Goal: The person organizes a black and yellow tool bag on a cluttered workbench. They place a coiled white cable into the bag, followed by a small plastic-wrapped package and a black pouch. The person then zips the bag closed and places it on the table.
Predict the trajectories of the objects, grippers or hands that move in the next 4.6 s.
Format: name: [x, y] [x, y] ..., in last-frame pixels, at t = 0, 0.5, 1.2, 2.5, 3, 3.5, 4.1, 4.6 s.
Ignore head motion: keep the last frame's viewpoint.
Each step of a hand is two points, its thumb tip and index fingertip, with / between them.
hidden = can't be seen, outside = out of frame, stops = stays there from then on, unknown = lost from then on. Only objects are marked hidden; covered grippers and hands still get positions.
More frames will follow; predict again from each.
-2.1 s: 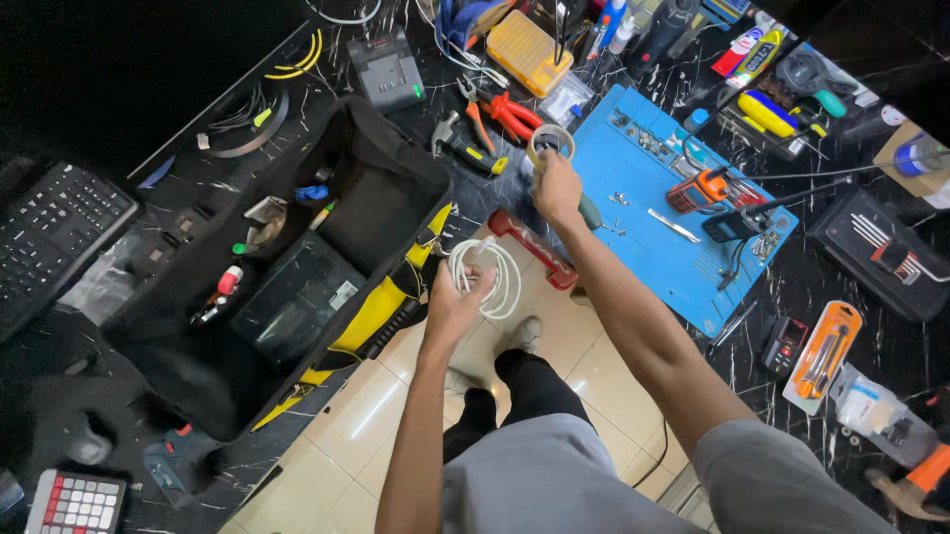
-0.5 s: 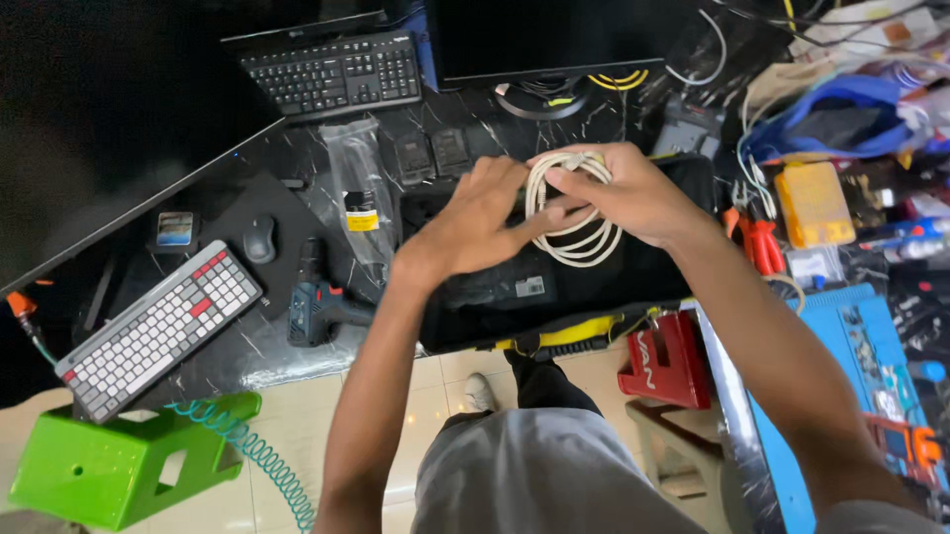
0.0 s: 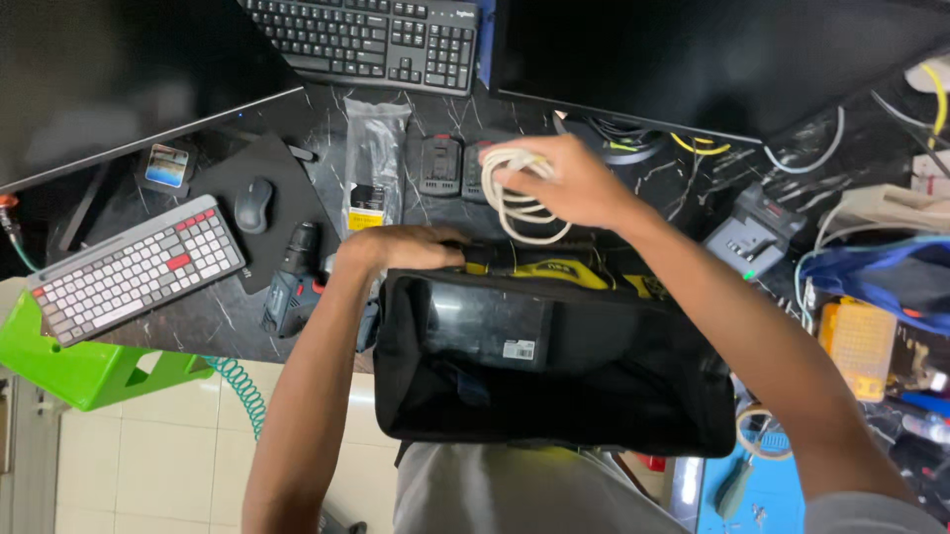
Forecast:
coiled white cable: [524, 194] [503, 192] [519, 178] [455, 258] [451, 265] [450, 258] [474, 267] [470, 268]
left hand: [483, 262]/[468, 252] [476, 283]/[449, 242] [487, 257]/[466, 246] [432, 282]/[424, 272] [433, 294]/[450, 272] [428, 269]/[442, 249] [439, 283]/[421, 286] [432, 277]/[435, 257]
right hand: [495, 185]/[483, 160] [483, 201]/[463, 178] [501, 179]/[483, 155] [449, 281]/[420, 255] [444, 292]/[458, 288] [445, 276]/[455, 274] [509, 288]/[493, 282] [495, 286]/[492, 282]

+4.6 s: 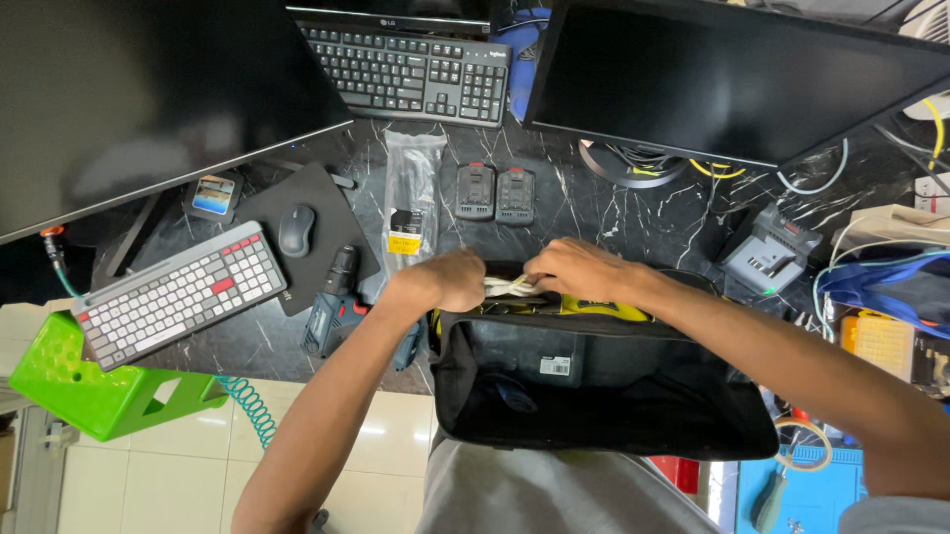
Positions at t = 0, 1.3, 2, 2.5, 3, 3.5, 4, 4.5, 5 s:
left hand: [475, 295]/[473, 277] [509, 297]/[490, 278] [476, 290]/[486, 259] [478, 303]/[479, 272] [493, 276]/[495, 258] [486, 283]/[483, 265] [510, 289]/[487, 263] [496, 270]/[489, 273] [532, 316]/[496, 299]
right hand: [533, 302]/[529, 299] [511, 324]/[531, 299] [513, 302]/[544, 304] [523, 302]/[530, 284] [525, 300]/[539, 306] [528, 303]/[535, 304] [525, 305]/[507, 305] [520, 309]/[527, 310] [519, 309]/[528, 307]

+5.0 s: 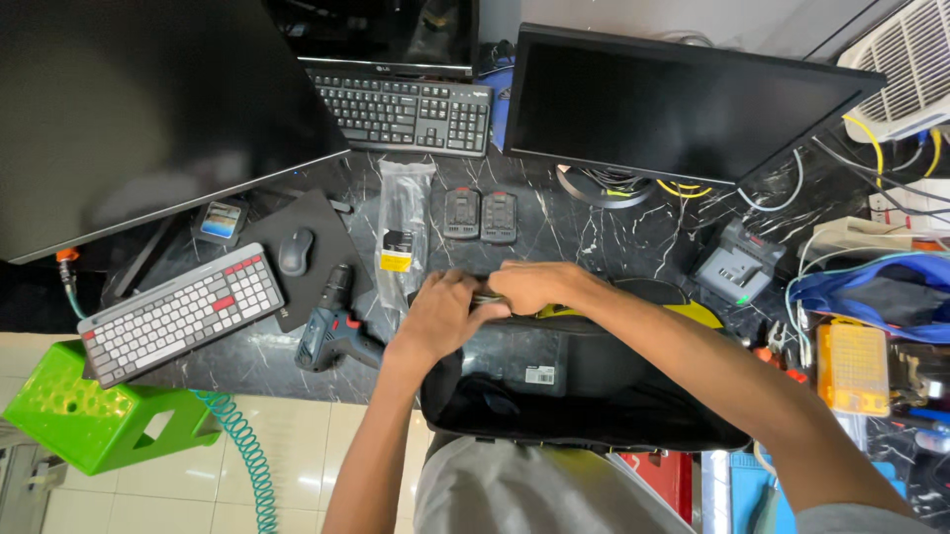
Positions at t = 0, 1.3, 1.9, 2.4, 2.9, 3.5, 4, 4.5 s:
coiled white cable: [487, 300] [476, 287] hidden hidden hidden hidden [509, 307] [509, 302]
left hand: [511, 314]/[479, 303] [451, 315]/[454, 309] [457, 300]/[472, 297] [467, 293]/[480, 293] [480, 290]/[486, 282] [509, 273]/[494, 266] [498, 316]/[500, 288] [500, 309]/[493, 306]
right hand: [501, 312]/[510, 312] [464, 310]/[456, 291] [483, 309]/[497, 311] [476, 294]/[475, 293] [471, 281]/[460, 279] [529, 300]/[521, 295] [514, 326]/[530, 306] [508, 324]/[537, 315]

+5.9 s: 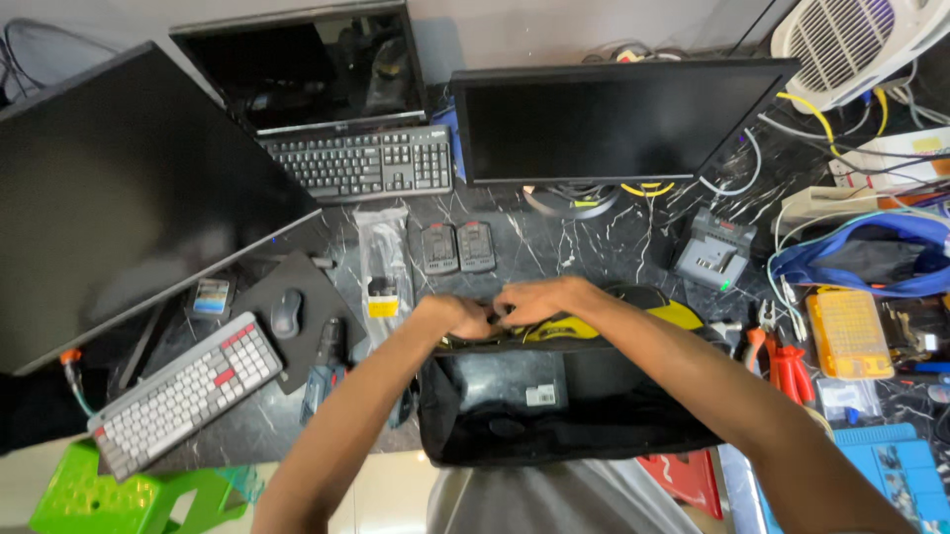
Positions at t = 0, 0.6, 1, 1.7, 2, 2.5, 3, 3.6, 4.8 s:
left hand: [507, 337]/[491, 323] [491, 316]/[491, 323] [506, 323]/[491, 303] [499, 313]/[494, 310] [498, 309]/[496, 309] [493, 299]/[496, 303] [495, 315]/[487, 304] [499, 331]/[483, 320] [495, 298]/[486, 296]

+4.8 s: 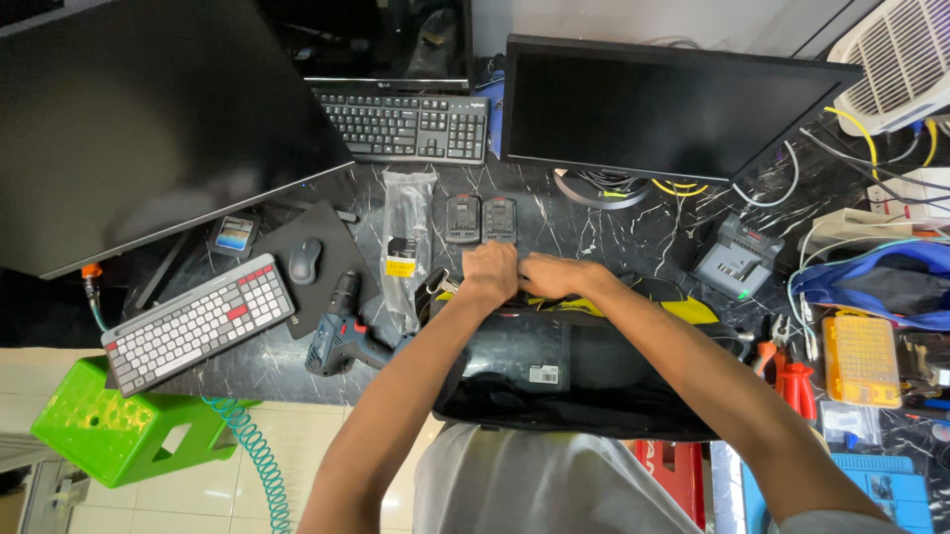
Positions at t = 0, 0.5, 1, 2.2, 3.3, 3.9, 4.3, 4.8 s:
left hand: [515, 269]/[506, 267] [500, 292]/[497, 277] [502, 293]/[500, 288] [484, 292]/[481, 286] [481, 299]/[482, 280] [476, 297]/[486, 278] [479, 287]/[489, 279] [478, 286]/[484, 270]
right hand: [514, 296]/[530, 299] [513, 296]/[520, 302] [515, 293]/[519, 300] [496, 284]/[490, 282] [482, 304]/[487, 283] [495, 307]/[484, 288] [496, 302]/[494, 288] [498, 304]/[486, 283]

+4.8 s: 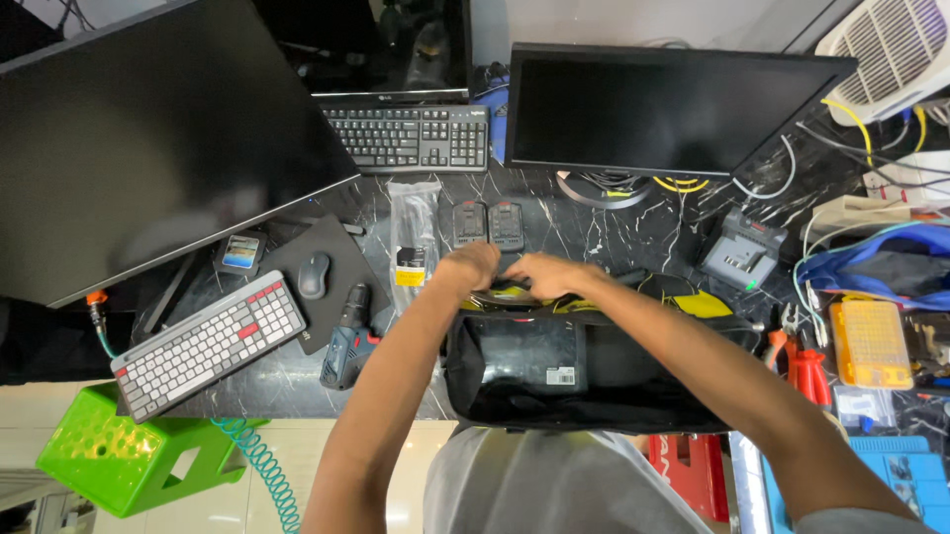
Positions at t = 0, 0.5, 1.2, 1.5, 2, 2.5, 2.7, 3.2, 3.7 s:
left hand: [488, 292]/[493, 276] [493, 300]/[495, 285] [500, 312]/[496, 312] [500, 319]/[505, 314] [523, 323]/[512, 301] [519, 316]/[508, 309] [533, 312]/[512, 301] [529, 308]/[520, 300] [514, 327]/[510, 330]
right hand: [511, 309]/[497, 288] [514, 310]/[508, 280] [550, 307]/[542, 297] [552, 306]/[533, 293] [531, 299]/[530, 291] [531, 295]/[528, 290] [530, 295]/[528, 288] [535, 296]/[538, 297] [530, 301]/[529, 300]

